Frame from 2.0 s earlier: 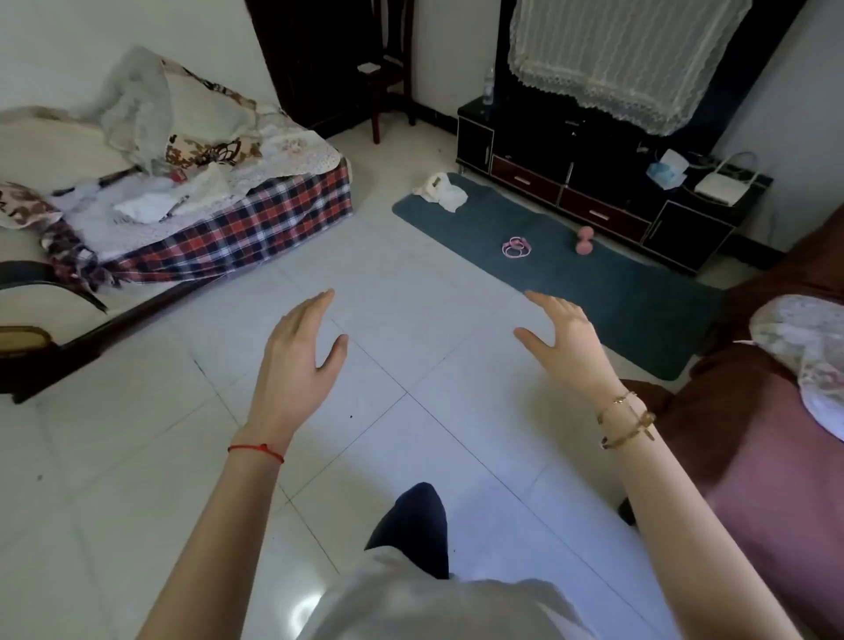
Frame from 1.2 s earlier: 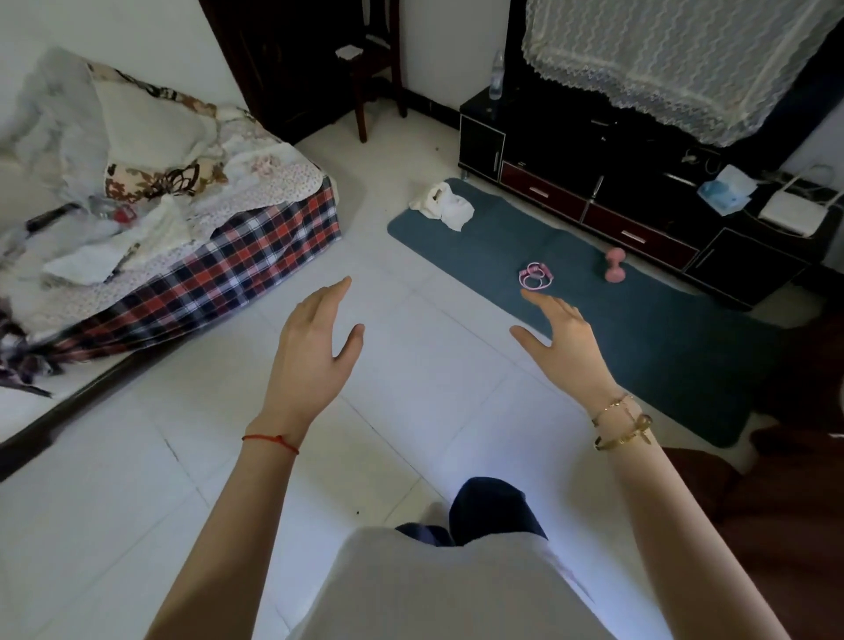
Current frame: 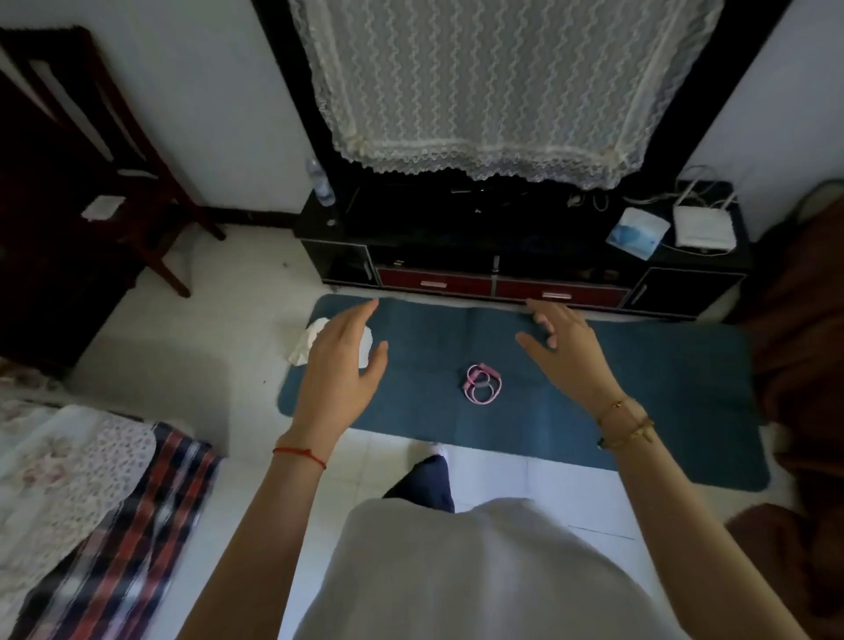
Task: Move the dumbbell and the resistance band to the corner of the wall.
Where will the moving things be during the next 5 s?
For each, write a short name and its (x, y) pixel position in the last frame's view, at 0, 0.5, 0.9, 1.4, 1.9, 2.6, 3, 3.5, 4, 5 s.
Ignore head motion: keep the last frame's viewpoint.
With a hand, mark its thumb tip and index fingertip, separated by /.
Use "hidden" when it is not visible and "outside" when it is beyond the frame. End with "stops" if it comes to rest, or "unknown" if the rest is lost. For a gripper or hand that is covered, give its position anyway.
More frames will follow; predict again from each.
pink dumbbell: (542, 321) (542, 321) (542, 321) (542, 321) (542, 321) (540, 332) (530, 358) (526, 362) (536, 337) (486, 298)
left hand: (380, 342)/(371, 300) (433, 261)/(438, 226) (506, 249)/(509, 218) (535, 278)/(539, 259) (521, 328)/(529, 317) (519, 340)/(525, 328) (515, 360)/(521, 354) (511, 366)/(516, 361) (524, 338)/(526, 333) (477, 306)/(476, 301)
right hand: (521, 336)/(530, 305) (531, 295)/(548, 273) (598, 281)/(609, 262) (590, 288)/(596, 279) (551, 335)/(558, 329) (548, 342)/(547, 339) (535, 360)/(534, 355) (532, 365)/(531, 362) (546, 344)/(545, 340) (512, 311)/(511, 301)

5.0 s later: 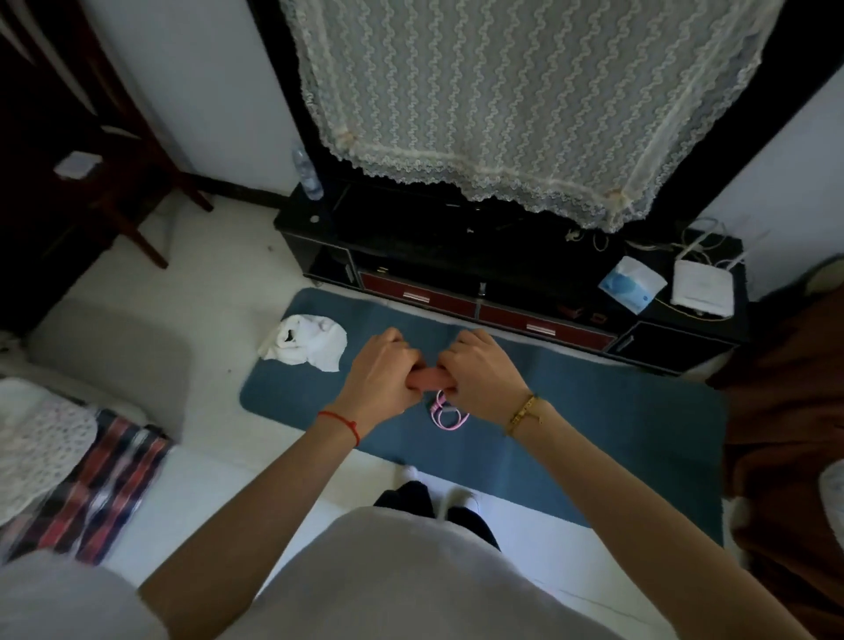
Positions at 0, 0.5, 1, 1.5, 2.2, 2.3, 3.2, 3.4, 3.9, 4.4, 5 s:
pink dumbbell: (430, 379) (209, 392) (23, 355) outside outside (18, 101) (226, 130) (255, 165) (287, 214) (290, 220) (291, 223)
left hand: (416, 388)/(418, 381) (185, 405)/(186, 407) (1, 362)/(21, 351) outside outside (6, 95)/(16, 96) (219, 126)/(220, 127) (249, 161)/(252, 163) (282, 212)/(285, 212) (281, 221)/(284, 219) (248, 175)/(255, 169)
right hand: (457, 397)/(457, 387) (241, 393)/(239, 389) (51, 353)/(48, 349) outside (2, 107)/(9, 112) (20, 97)/(26, 103) (231, 129)/(234, 131) (260, 170)/(261, 168) (291, 220)/(290, 216) (294, 225)/(293, 221) (269, 180)/(278, 177)

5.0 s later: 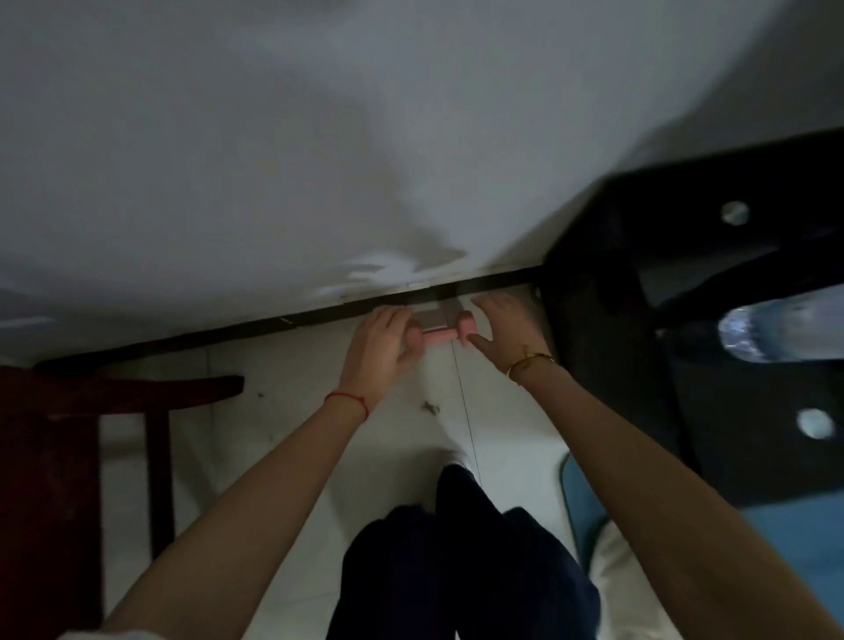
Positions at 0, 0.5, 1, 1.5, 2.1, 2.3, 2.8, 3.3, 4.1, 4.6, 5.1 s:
left hand: (412, 349)/(406, 316) (355, 368)/(341, 174) unknown
right hand: (470, 332)/(475, 303) (827, 336)/outside unknown

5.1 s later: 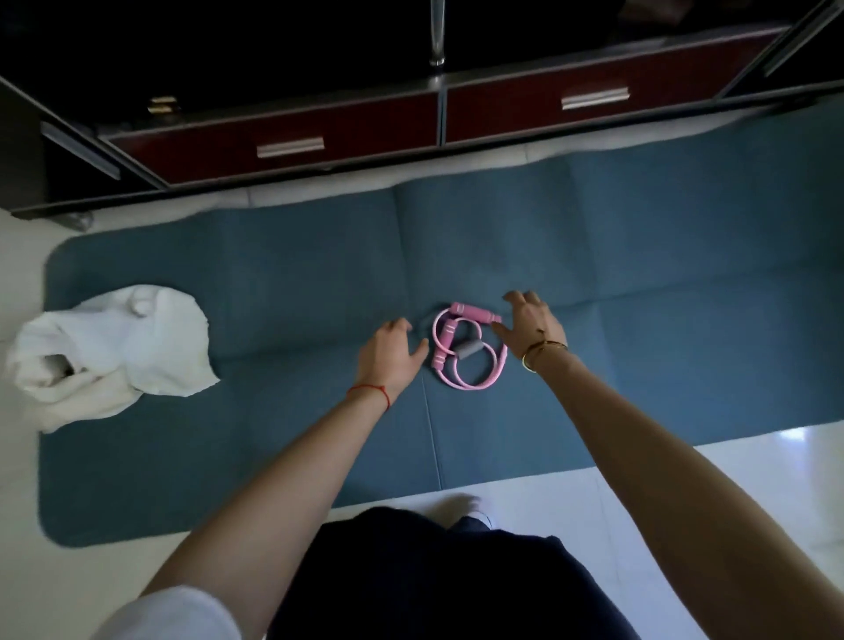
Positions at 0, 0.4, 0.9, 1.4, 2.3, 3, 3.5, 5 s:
pink resistance band: (468, 347) (466, 346) (463, 342) (552, 417) hidden hidden hidden hidden
left hand: (425, 340)/(408, 332) (451, 340)/(430, 343) (449, 343)/(433, 340) (504, 414)/(475, 422) unknown
right hand: (492, 322)/(508, 299) (471, 329)/(499, 311) (477, 336)/(484, 337) (666, 399)/(713, 407) unknown

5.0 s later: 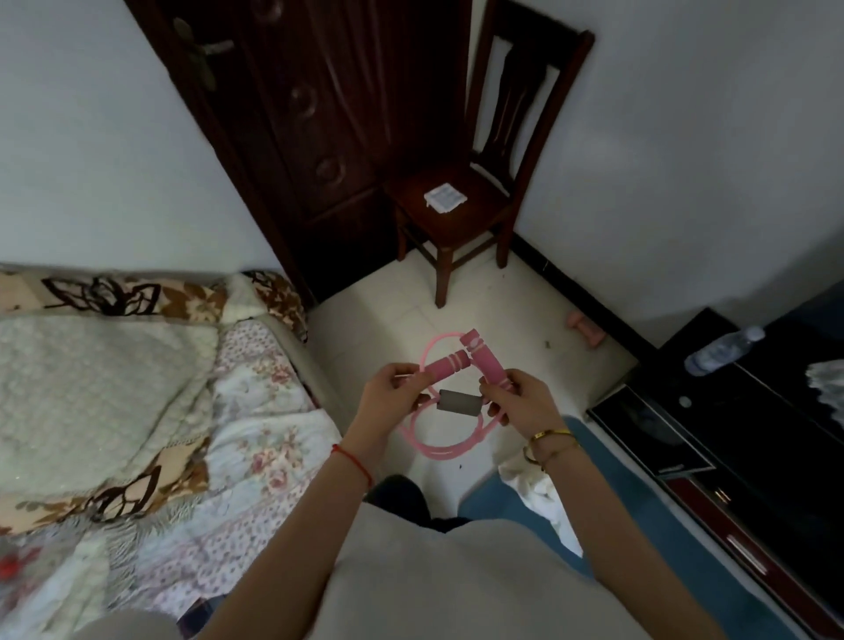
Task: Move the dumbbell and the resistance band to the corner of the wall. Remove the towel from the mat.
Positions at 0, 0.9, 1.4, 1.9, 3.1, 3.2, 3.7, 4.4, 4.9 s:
pink resistance band: (452, 393) (505, 210) (554, 194) (614, 204) (562, 352) stops
left hand: (430, 372)/(420, 372) (502, 175)/(496, 181) (556, 160)/(548, 167) (620, 173)/(612, 179) (564, 339)/(560, 340) (564, 339)/(558, 341) (582, 293)/(587, 292) (610, 205)/(634, 201) (608, 259)/(640, 260)
right hand: (483, 387)/(484, 386) (527, 201)/(530, 202) (575, 185)/(578, 187) (634, 199)/(641, 195) (571, 350)/(573, 355) (570, 348)/(573, 355) (596, 321)/(607, 328) (631, 258)/(662, 259) (596, 346)/(631, 357)

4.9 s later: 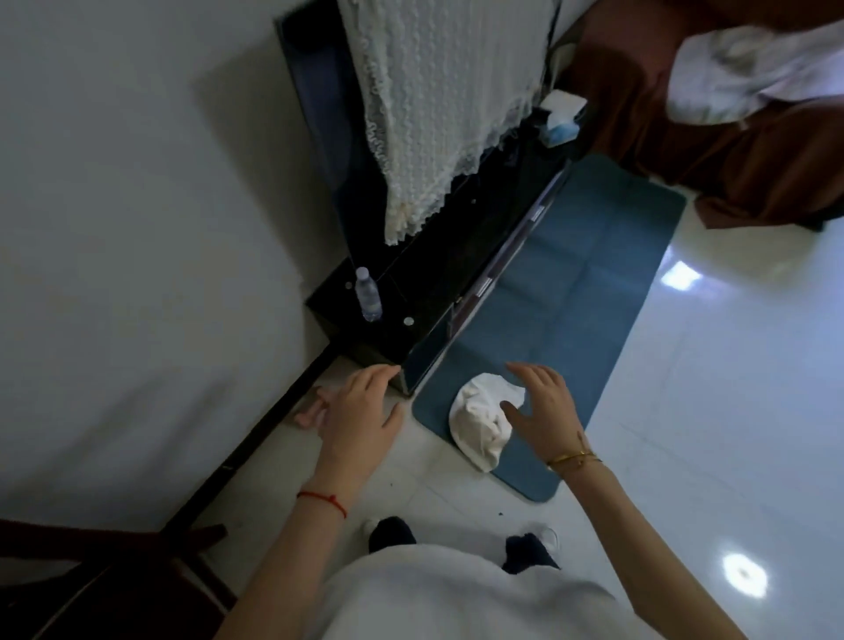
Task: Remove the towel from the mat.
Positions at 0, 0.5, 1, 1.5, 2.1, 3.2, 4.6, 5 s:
white towel: (483, 418) (483, 418) (483, 418) (483, 418) (483, 418) (483, 418) (494, 441) (534, 520)
left hand: (400, 401)/(396, 365) (629, 396)/(623, 359) (749, 323)/(747, 294) (760, 215)/(750, 192) (689, 249)/(666, 233) (559, 389)/(543, 384) (506, 440)/(486, 439) (544, 523)/(533, 524)
right hand: (502, 402)/(507, 368) (731, 413)/(738, 375) (841, 356)/outside (821, 237)/(820, 212) (718, 223)/(699, 209) (560, 339)/(543, 330) (500, 433)/(496, 435) (540, 499)/(535, 507)

